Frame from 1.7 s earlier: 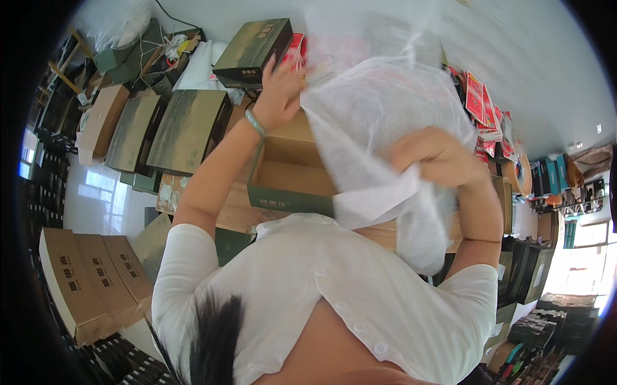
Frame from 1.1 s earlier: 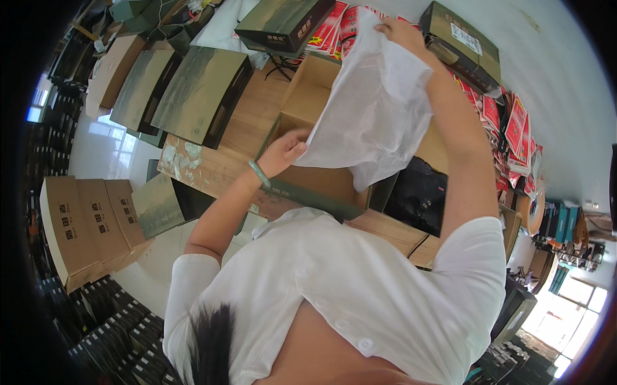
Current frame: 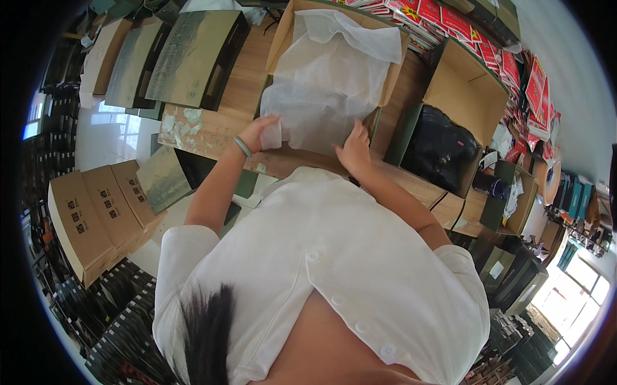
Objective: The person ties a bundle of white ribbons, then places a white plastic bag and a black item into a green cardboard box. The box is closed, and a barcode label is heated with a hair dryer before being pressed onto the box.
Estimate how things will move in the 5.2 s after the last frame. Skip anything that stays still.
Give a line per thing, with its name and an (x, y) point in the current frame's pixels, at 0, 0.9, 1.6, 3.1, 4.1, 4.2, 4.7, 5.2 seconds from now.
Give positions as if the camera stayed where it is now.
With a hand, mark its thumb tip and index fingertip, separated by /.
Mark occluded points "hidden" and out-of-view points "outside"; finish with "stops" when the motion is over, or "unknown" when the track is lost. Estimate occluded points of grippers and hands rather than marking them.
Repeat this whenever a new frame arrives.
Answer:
white translucent wrapping sheet: (328, 85) (321, 100) (323, 102) (318, 118) (315, 123) (316, 123) (317, 125) (310, 120)
left hand: (277, 117)/(286, 120) (266, 141)/(255, 117) (279, 159)/(284, 150) (284, 167)/(281, 164) (282, 130)/(277, 111) (283, 128)/(277, 108) (294, 130)/(284, 114) (278, 80)/(284, 85)
right hand: (335, 144)/(360, 119) (347, 155)/(360, 129) (335, 175)/(333, 162) (325, 174)/(330, 171) (336, 140)/(341, 126) (335, 136)/(341, 124) (335, 131)/(345, 116) (326, 144)/(329, 125)

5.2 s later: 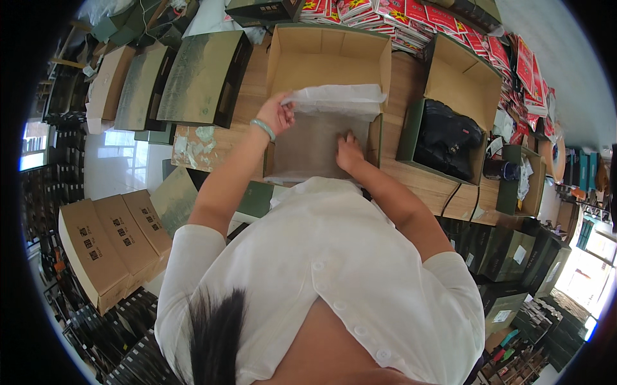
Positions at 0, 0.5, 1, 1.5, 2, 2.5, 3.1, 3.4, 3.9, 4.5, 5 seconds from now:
white translucent wrapping sheet: (320, 130) (320, 122) (328, 117) (326, 85) stops
black lace-up boot: (450, 130) (450, 130) (450, 130) (450, 130) (442, 131) (442, 129) (453, 98) (313, 103) (293, 110) (309, 124) (310, 127)
left hand: (286, 93)/(293, 97) (286, 80)/(286, 73) (311, 104)/(309, 88) (310, 175)/(311, 167) (302, 176)/(307, 171) (302, 174)/(308, 169) (307, 175)/(311, 171) stops
right hand: (338, 151)/(339, 134) (339, 133)/(338, 121) (347, 88)/(351, 73) (451, 153)/(460, 138) (457, 149)/(463, 113) (457, 143)/(463, 116) (463, 125)/(476, 111) (356, 114)/(359, 91) (336, 117)/(336, 97) (332, 128)/(331, 113) (328, 124)/(327, 103)

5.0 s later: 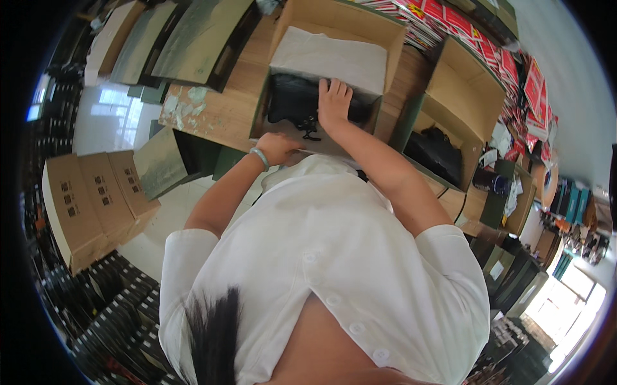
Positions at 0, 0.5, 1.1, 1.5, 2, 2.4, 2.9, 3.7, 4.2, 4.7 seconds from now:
black lace-up boot: (304, 101) (311, 94) (311, 94) (311, 94) (311, 94) (311, 94) (311, 94) (323, 90) stops
black lace-up boot: (436, 154) (428, 148) (455, 135) (322, 125) (303, 126) (308, 123) (310, 129) (306, 128) (320, 130) (324, 127)
left hand: (295, 153)/(301, 148) (289, 151)/(297, 146) (291, 151)/(297, 147) (297, 146)/(303, 135) (291, 154)/(301, 144) (298, 151)/(309, 147) (291, 113)/(288, 100) (290, 107)/(309, 70) (316, 120)/(321, 105) (314, 117)/(319, 106)
right hand: (322, 103)/(325, 81) (435, 172)/(448, 142) (448, 152)/(466, 145) (351, 149)/(362, 119) (320, 136)/(327, 110) (323, 138)/(323, 120) (327, 136)/(321, 124) (327, 137)/(322, 129) (328, 146)/(321, 116) (341, 130)/(337, 110)

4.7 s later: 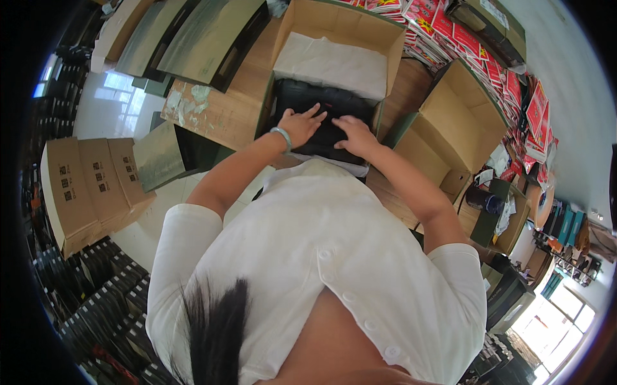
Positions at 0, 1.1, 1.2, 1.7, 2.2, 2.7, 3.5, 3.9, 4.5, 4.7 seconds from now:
white translucent wrapping sheet: (331, 65) (330, 68) (331, 68) (327, 65) (326, 104) (321, 113) (319, 120) (319, 120) hidden hidden
green cardboard shoebox: (328, 87) (328, 87) (328, 87) (328, 87) (328, 87) (328, 87) (328, 87) (328, 83) (316, 123) (320, 123)
left hand: (314, 126)/(320, 116) (277, 129)/(281, 120) (293, 151)/(296, 133) (298, 157)/(302, 141) (294, 148)/(299, 133) (270, 117)/(281, 106) (262, 139)/(269, 120) (295, 156)/(301, 134) (242, 111)/(257, 115) (265, 120)/(256, 111)
right hand: (339, 141)/(338, 121) (364, 148)/(365, 142) (367, 141)/(371, 133) (357, 62)/(361, 48) (332, 144)/(331, 140) (355, 143)/(353, 137) (364, 127)/(368, 124) (382, 84)/(383, 83) (367, 134)/(386, 119) (362, 138)/(387, 127)

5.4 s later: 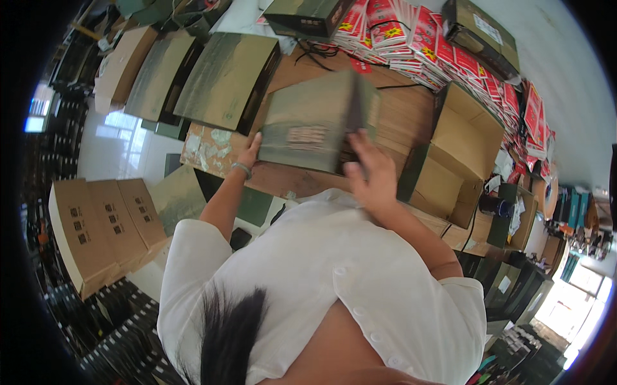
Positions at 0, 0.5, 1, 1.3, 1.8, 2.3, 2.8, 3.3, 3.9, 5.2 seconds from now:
green cardboard shoebox: (316, 123) (268, 112) stops
green shoebox with white labels: (451, 156) (451, 156) (442, 154) (434, 152) (403, 162) (407, 161) (406, 162) (406, 161) (408, 162) (356, 122)
left hand: (258, 137)/(257, 140) (291, 174)/(292, 176) (391, 189)/(382, 181) (376, 182)/(364, 170) (334, 141)/(328, 142) (373, 153)/(364, 148) (367, 150)/(359, 149) (370, 138)/(358, 134) (376, 140)/(366, 139) (346, 101)/(314, 77)
right hand: (343, 165)/(354, 137) (330, 138)/(331, 118) (480, 162)/(490, 163) (470, 156)/(468, 160) (465, 177)/(460, 173) (444, 177)/(440, 180) stops

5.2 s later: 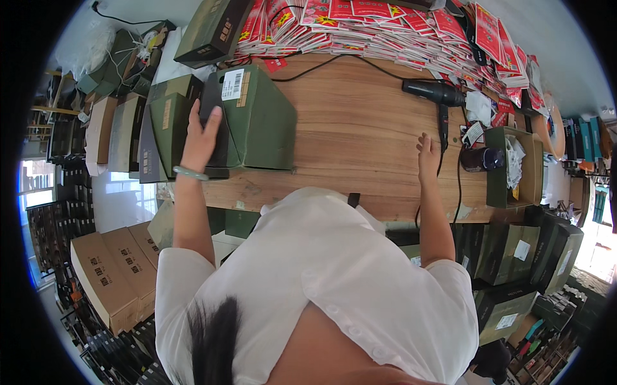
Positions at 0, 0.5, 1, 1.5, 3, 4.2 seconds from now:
green shoebox with white labels: (251, 120) (309, 147) (296, 129) (283, 112) stops
black hair dryer: (439, 93) (437, 94) (431, 101) (420, 139) (414, 129) (404, 140)
left hand: (215, 110)/(199, 100) (297, 187)/(302, 122) (271, 178)/(276, 116) (276, 150)/(271, 102) (277, 132)/(259, 104) (277, 129)/(258, 102)
right hand: (426, 135)/(422, 134) (432, 126)/(447, 125) (423, 120)/(422, 122) (417, 169)/(412, 177) (400, 187)/(412, 167) (384, 198)/(405, 176)

